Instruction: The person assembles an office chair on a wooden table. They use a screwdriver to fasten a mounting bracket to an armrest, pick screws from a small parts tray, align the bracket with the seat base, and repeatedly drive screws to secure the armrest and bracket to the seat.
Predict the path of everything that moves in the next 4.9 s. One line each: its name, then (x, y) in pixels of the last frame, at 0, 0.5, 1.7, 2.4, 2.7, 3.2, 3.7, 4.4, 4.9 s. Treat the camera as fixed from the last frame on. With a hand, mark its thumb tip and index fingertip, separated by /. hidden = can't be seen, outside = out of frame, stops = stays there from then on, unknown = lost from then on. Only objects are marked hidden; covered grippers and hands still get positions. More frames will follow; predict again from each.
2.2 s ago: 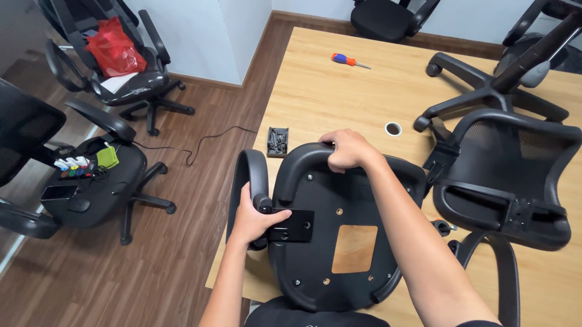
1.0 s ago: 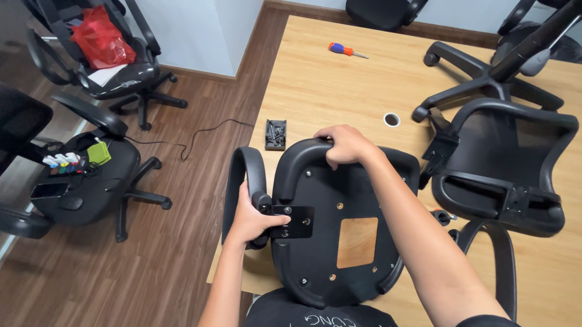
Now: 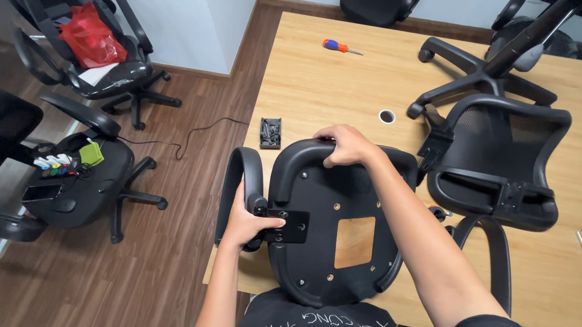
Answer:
black chair seat base with square cutout: (344, 224) (346, 224) (347, 223) (345, 218) (347, 219) (354, 222) (359, 223) (365, 218) (353, 210)
black loop armrest with metal bracket: (246, 193) (249, 192) (257, 191) (257, 189) (257, 191) (261, 194) (267, 194) (270, 190) (260, 185)
blue and orange screwdriver: hidden hidden hidden (436, 210) (433, 215) (446, 183) (396, 159) (339, 134) (331, 128)
left hand: (282, 223)/(250, 174) (285, 220)/(255, 174) (287, 217)/(263, 174) (284, 217)/(259, 176) (284, 217)/(256, 177) (291, 214)/(265, 179) (293, 213)/(270, 177) (302, 214)/(275, 174) (290, 213)/(264, 171)
right hand: (329, 164)/(316, 141) (329, 164)/(316, 138) (442, 196)/(441, 186) (437, 205)/(447, 213) (427, 215)/(441, 219) (437, 184)/(446, 182) (384, 159)/(391, 144) (338, 156)/(329, 137) (330, 150)/(318, 127)

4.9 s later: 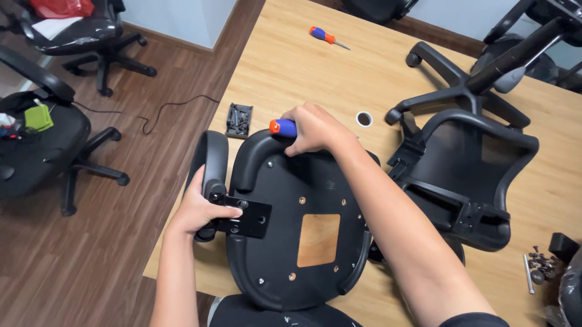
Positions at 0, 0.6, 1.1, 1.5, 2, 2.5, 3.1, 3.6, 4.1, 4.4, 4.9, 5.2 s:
black chair seat base with square cutout: (306, 221) (297, 222) (297, 222) (294, 222) (296, 224) (298, 218) (293, 217) (290, 212) (290, 213) (293, 213) stops
black loop armrest with metal bracket: (211, 180) (197, 190) (195, 190) (202, 205) (198, 189) (198, 189) (193, 198) (187, 203) (177, 211) (192, 209) (252, 206) (265, 201)
blue and orange screwdriver: (296, 130) (281, 136) (280, 140) (271, 144) (282, 143) (332, 185) (383, 255) (377, 265) (364, 256) (369, 251) (413, 275) (439, 310)
left hand: (239, 215)/(219, 165) (231, 217)/(206, 170) (223, 212)/(207, 171) (210, 207)/(221, 196) (211, 215)/(222, 190) (211, 204)/(222, 181) (213, 215)/(223, 193) (213, 205)/(218, 201) (212, 210)/(215, 206) (227, 224)/(231, 209) (290, 224)/(291, 210) (311, 219)/(309, 209)
right hand: (291, 153)/(282, 126) (274, 157)/(267, 129) (271, 155)/(267, 135) (266, 157)/(257, 136) (273, 154)/(264, 132) (314, 180)/(322, 172) (370, 245)/(372, 240) (364, 256)/(367, 252) (349, 252)/(355, 246) (353, 247)/(360, 241) (402, 263)/(403, 259) (441, 292)/(440, 288)

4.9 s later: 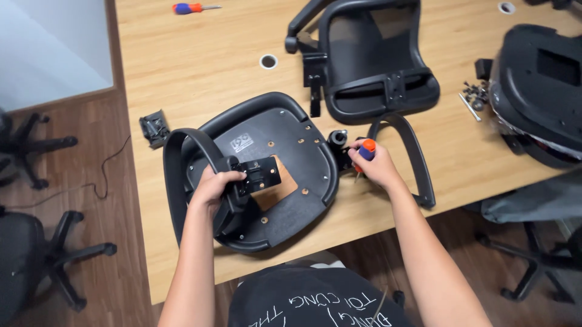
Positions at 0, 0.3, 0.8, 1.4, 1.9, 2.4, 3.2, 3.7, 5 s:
black chair seat base with square cutout: (255, 173) (255, 173) (255, 173) (255, 173) (255, 173) (255, 173) (255, 173) (248, 174) (265, 185)
black loop armrest with metal bracket: (202, 182) (214, 173) (217, 161) (227, 155) stops
blue and orange screwdriver: (364, 156) (395, 168) (427, 192) (457, 150) (444, 147) (433, 169) (407, 149) (403, 138) (293, 144)
small dark screw: hidden hidden hidden hidden hidden hidden (359, 146) hidden (267, 150)
left hand: (241, 176)/(236, 165) (259, 163)/(254, 158) (274, 150)/(259, 144) (286, 145)/(251, 140) (363, 193)/(361, 189) (373, 191)/(381, 179) (340, 188)/(338, 176) (342, 163)/(337, 152) (270, 156)/(260, 148)
right hand: (350, 152)/(351, 149) (388, 154)/(388, 152) (424, 176)/(423, 174) (448, 142)/(446, 142) (428, 146)/(430, 146) (418, 171)/(421, 168) (393, 153)/(395, 147) (390, 142)/(391, 137) (274, 152)/(270, 148)

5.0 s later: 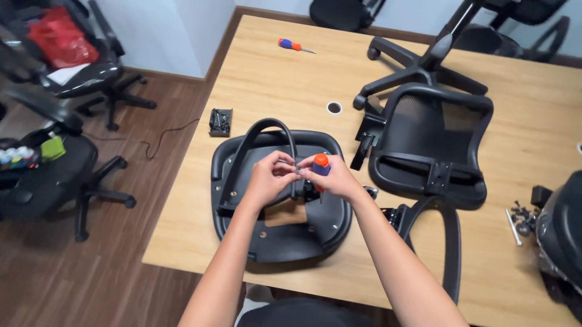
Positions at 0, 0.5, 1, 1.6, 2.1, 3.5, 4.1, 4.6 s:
black loop armrest with metal bracket: (261, 168) (261, 168) (268, 170) (210, 178) (184, 189) (170, 195) (170, 192) (173, 185)
blue and orange screwdriver: (321, 173) (314, 159) (348, 160) (314, 149) (268, 148) (260, 166) (262, 134) (262, 133)
small dark screw: (297, 167) (292, 156) (329, 151) hidden hidden hidden hidden hidden
left hand: (298, 174)/(292, 163) (296, 161)/(291, 152) (317, 173)/(306, 170) (246, 164)/(243, 168) (197, 176)/(203, 176) (200, 180)/(210, 187) (199, 183)/(212, 187) (198, 179)/(211, 182)
right hand: (303, 171)/(301, 167) (295, 158)/(297, 158) (331, 156)/(332, 154) (297, 145)/(298, 146) (251, 147)/(252, 147) (244, 165)/(246, 165) (253, 142)/(256, 139) (258, 144)/(260, 140)

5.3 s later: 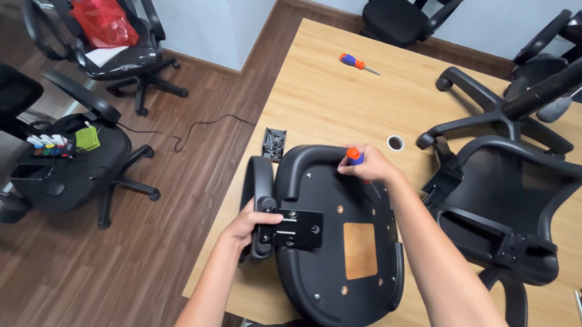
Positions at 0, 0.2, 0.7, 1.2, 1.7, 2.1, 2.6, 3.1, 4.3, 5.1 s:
black chair seat base with square cutout: (342, 236) (347, 232) (378, 214) (386, 201) (411, 211) (417, 219) stops
black loop armrest with metal bracket: (259, 207) (275, 209) (371, 138) (437, 113) (445, 103) (454, 105) (462, 106) (471, 106) (478, 106) (486, 106)
blue and orange screwdriver: (358, 162) (379, 159) (459, 180) (478, 212) (527, 189) (531, 199) (488, 213) (483, 212) (473, 221) (473, 222)
small dark screw: hidden hidden hidden hidden (490, 181) (501, 189) (461, 200) stops
left hand: (276, 216)/(278, 199) (301, 207)/(296, 192) (407, 172)/(405, 153) (454, 174)/(453, 141) (459, 178)/(462, 134) (462, 187)/(464, 143) (463, 188)/(468, 144) (459, 197)/(478, 137) (467, 195)/(493, 140) (467, 198)/(495, 143)
right hand: (342, 171)/(342, 166) (357, 166)/(358, 162) (439, 170)/(440, 168) (462, 200)/(464, 195) (494, 188)/(490, 181) (503, 196)/(503, 186) (462, 203)/(463, 202) (459, 198)/(463, 195) (460, 198)/(455, 200) (457, 201)/(454, 202)

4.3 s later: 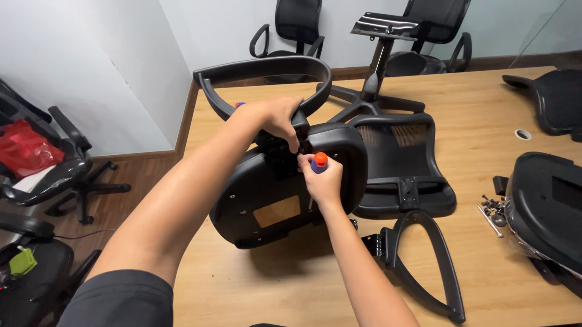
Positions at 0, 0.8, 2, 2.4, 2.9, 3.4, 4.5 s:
black loop armrest with metal bracket: (267, 91) (271, 89) (271, 91) (274, 92) (275, 92) (277, 92) (281, 93)
blue and orange screwdriver: (318, 168) (320, 169) (320, 171) (319, 178) stops
left hand: (291, 149)/(300, 109) (292, 152)/(301, 110) (293, 153)/(300, 113) (296, 154)/(304, 114) (300, 155)/(308, 113) (301, 155)/(310, 109) (301, 158)/(310, 118)
right hand: (299, 156)/(301, 159) (301, 159)/(302, 161) (302, 159)/(304, 162) (306, 161)/(311, 155) (310, 161)/(315, 158) stops

